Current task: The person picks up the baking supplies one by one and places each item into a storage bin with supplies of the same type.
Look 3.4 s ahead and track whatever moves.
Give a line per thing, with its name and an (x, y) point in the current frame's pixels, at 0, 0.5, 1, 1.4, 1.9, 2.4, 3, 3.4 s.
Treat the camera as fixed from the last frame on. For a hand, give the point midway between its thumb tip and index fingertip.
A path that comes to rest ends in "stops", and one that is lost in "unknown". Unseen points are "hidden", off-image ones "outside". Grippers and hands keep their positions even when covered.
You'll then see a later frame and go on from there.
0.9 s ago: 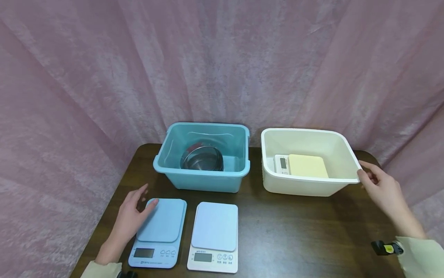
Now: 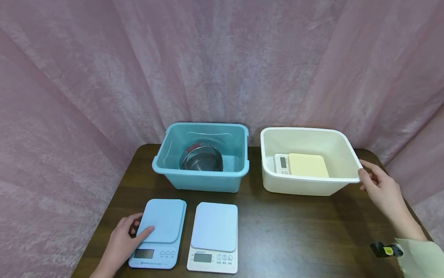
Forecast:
light blue digital kitchen scale: (158, 233) (158, 233) (156, 233) (154, 233) (150, 232) (162, 234) (196, 224) (220, 214)
left hand: (148, 219) (145, 228) (141, 229) (139, 227) (134, 224) (146, 220) (176, 204) (202, 193)

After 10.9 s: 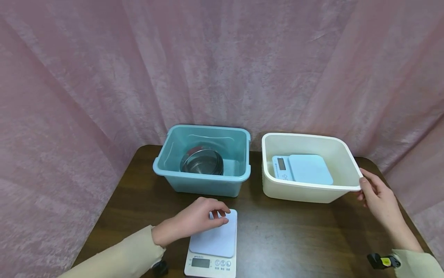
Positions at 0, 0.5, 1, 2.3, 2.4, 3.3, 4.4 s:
white digital kitchen scale: (212, 242) (212, 242) (212, 242) (212, 242) (212, 241) (211, 241) (232, 241)
left hand: (227, 218) (209, 216) (197, 225) (196, 236) (196, 235) (197, 222) (221, 212)

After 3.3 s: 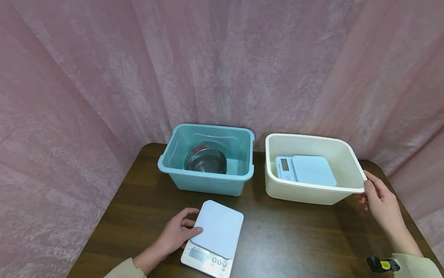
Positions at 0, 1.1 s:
white digital kitchen scale: (214, 239) (235, 239)
left hand: (200, 220) (224, 210)

